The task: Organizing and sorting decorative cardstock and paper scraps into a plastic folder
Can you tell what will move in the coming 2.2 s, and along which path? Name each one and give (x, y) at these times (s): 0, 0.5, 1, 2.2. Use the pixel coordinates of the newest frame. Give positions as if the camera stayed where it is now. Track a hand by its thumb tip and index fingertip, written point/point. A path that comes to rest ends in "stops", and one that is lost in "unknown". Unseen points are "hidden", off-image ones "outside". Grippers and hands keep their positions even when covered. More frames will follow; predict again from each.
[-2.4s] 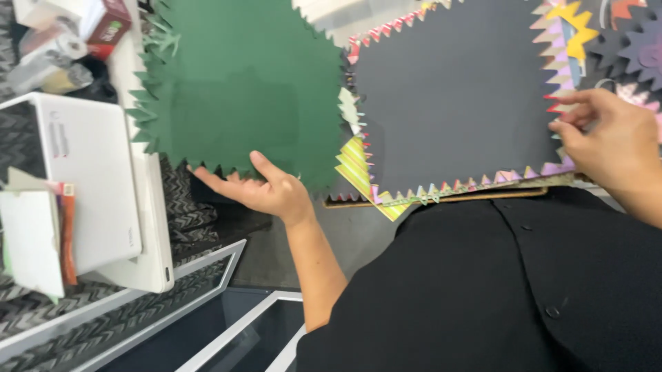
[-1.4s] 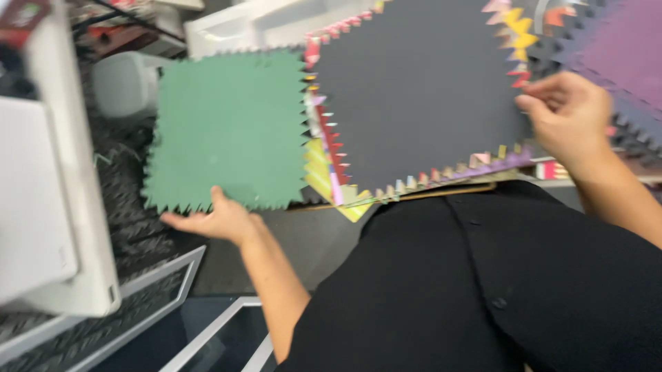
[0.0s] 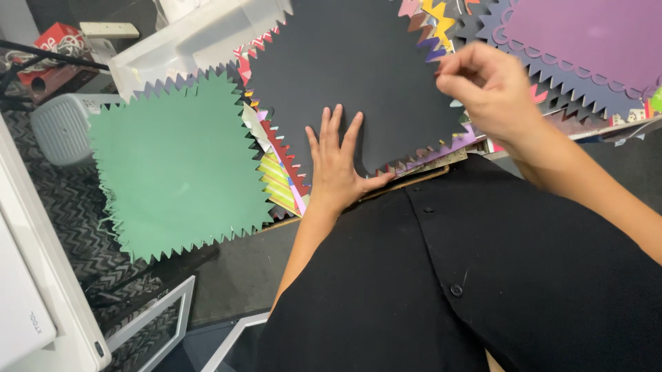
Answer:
charcoal zigzag-edged cardstock: (352, 77) (545, 30) (612, 48) (612, 48)
Rickrack cardstock cover sheet: hidden (350, 90) (350, 90) (358, 76)
left hand: (391, 173)/(360, 115) (381, 166)/(342, 119) (389, 185)/(375, 137) (342, 154)/(358, 128)
right hand: (437, 83)/(443, 71) (630, 17)/(630, 22) (599, 46)/(598, 40) (507, 23)/(499, 33)

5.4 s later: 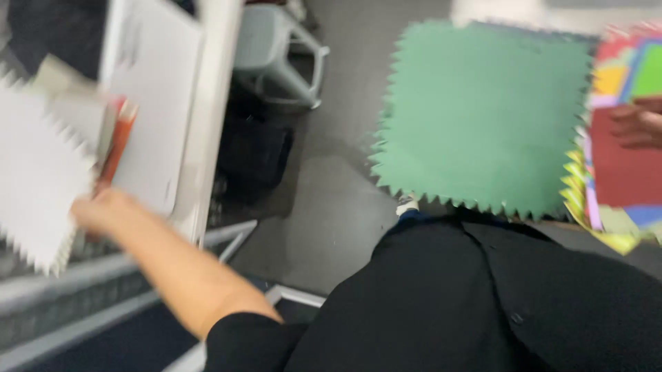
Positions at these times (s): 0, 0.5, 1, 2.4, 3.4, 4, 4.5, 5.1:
bundle of assorted colored sheets: (626, 139) (626, 139) (626, 139) outside (631, 50) outside (590, 2) (634, 17)
bunch of green, blue and pink paper strips: (647, 70) (647, 70) (647, 70) (647, 70) (661, 7) outside hidden hidden
left hand: (42, 199)/(29, 186) (346, 79)/(330, 55) outside outside outside outside outside outside
right hand: (641, 111)/(626, 93) outside outside outside outside outside outside outside

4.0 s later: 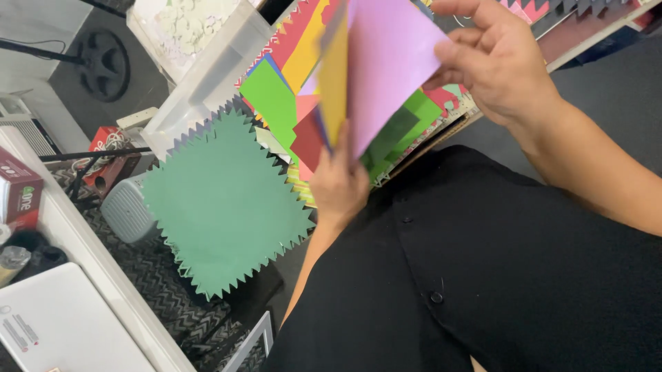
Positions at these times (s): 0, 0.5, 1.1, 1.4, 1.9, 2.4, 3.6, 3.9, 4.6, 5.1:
bundle of assorted colored sheets: (352, 77) (243, 94) (279, 83) (241, 90) (208, 112) (333, 97) (236, 94) (228, 102) (232, 91) (209, 97)
Christmas scrapbook paper pad: hidden hidden hidden hidden hidden hidden (354, 125) (350, 129) (346, 127) outside
left hand: (353, 161)/(342, 126) (288, 169)/(251, 163) (304, 162)/(293, 138) (279, 164)/(248, 157) (271, 167)/(259, 151) (399, 140)/(373, 110) (264, 163)/(201, 168) (271, 165)/(255, 143) (271, 163)/(257, 141) (251, 166)/(239, 142)
right hand: (442, 44)/(438, 15) (424, 124)/(420, 93) (461, 47)/(450, 45) (465, 86)/(461, 74) (427, 125)/(439, 74) (448, 91)/(455, 53) (431, 124)/(428, 98) (418, 140)/(420, 101) (390, 127)/(382, 114) outside

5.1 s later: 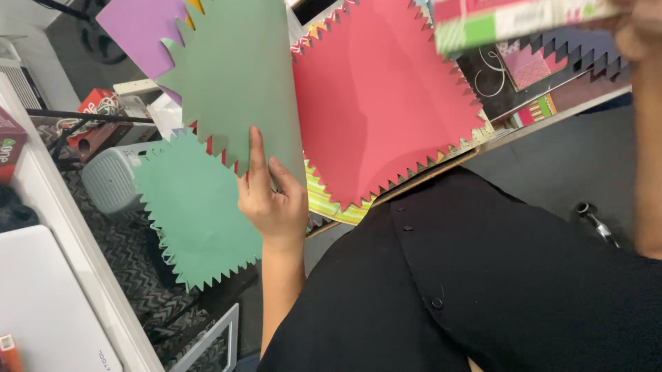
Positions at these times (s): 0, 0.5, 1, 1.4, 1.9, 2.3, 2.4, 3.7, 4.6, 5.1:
bundle of assorted colored sheets: (228, 83) (220, 54) (236, 57) (111, 107) (63, 210) (64, 251) (53, 262) (187, 228) (230, 208) (231, 199)
Christmas scrapbook paper pad: (522, 19) hidden hidden hidden hidden hidden hidden hidden (411, 27) (411, 27)
bunch of green, blue and pink paper strips: hidden hidden hidden hidden (233, 139) (228, 142) (225, 142) (253, 121) (107, 203) (212, 193)
left hand: (264, 163)/(258, 139) (259, 152)/(251, 127) (274, 144)/(260, 118) (155, 159)/(110, 155) (110, 279)/(65, 314) (120, 299)/(97, 306) (119, 306)/(95, 315) (226, 264)/(235, 255) (289, 250)/(262, 220) (260, 260)/(251, 246)

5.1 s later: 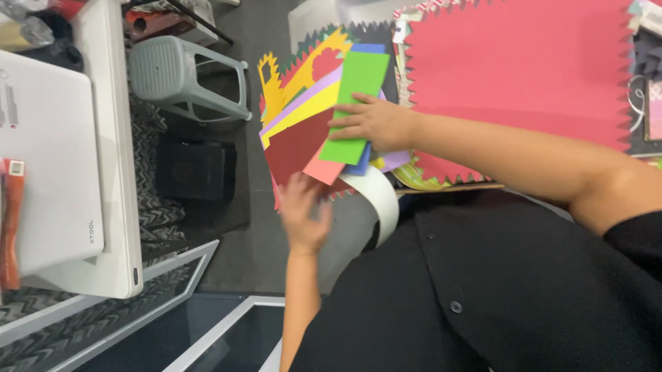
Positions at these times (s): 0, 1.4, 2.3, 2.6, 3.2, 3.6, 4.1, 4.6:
bunch of green, blue and pink paper strips: (354, 109) (360, 143) (381, 142) (395, 134) (390, 96) (384, 107) (376, 117) (398, 138)
yellow zigzag scrap with square cutouts: (271, 88) (271, 88) (139, 105) (329, 166) (329, 163) (327, 158) (307, 128) (328, 111)
left hand: (323, 202)/(320, 185) (269, 175)/(270, 155) (120, 111)/(100, 95) (314, 153)/(269, 133) (350, 169)/(303, 162) (350, 165)/(315, 160) (312, 141)/(302, 136) (320, 121)/(291, 104)
right hand: (375, 132)/(329, 135) (352, 194)/(325, 161) (368, 168)/(360, 125) (363, 164)/(360, 113) (388, 94)/(393, 94) (381, 114)/(380, 76) (370, 126)/(367, 88) (373, 126)/(367, 95)

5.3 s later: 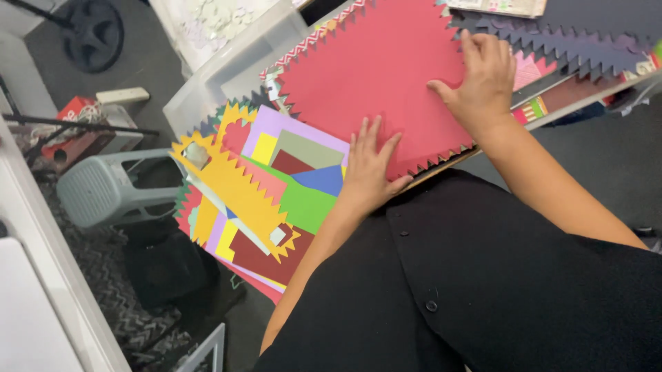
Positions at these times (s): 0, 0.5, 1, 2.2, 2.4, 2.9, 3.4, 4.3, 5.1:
red zigzag-edged cardstock: (378, 88) (343, 105) (333, 104) (341, 100) (347, 105) (342, 119) (288, 126) (261, 106) hidden
mint zigzag-edged cardstock: hidden (370, 102) (364, 112) (386, 108) (401, 91) (367, 105) (332, 125) (259, 83) (276, 38)
purple zigzag-edged cardstock: hidden (428, 59) (428, 59) (428, 59) (428, 59) (428, 59) (428, 59) (352, 118) (360, 112)
dark red zigzag-edged cardstock: hidden hidden hidden hidden hidden hidden hidden (417, 75) (393, 82)
left hand: (409, 179)/(399, 133) (394, 127)/(378, 115) (372, 135)/(362, 122) (371, 121)/(372, 125) (363, 121)/(365, 127) (338, 143)/(347, 129) (336, 153)/(285, 116) (357, 160)/(330, 134) (369, 148)/(367, 128)
right hand: (431, 84)/(462, 36) (395, 162)/(385, 104) (378, 155)/(369, 110) (386, 137)/(398, 103) (417, 110)/(425, 79) (406, 158)/(381, 128) (448, 105)/(479, 61) (407, 198)/(379, 176) (443, 109)/(430, 108)

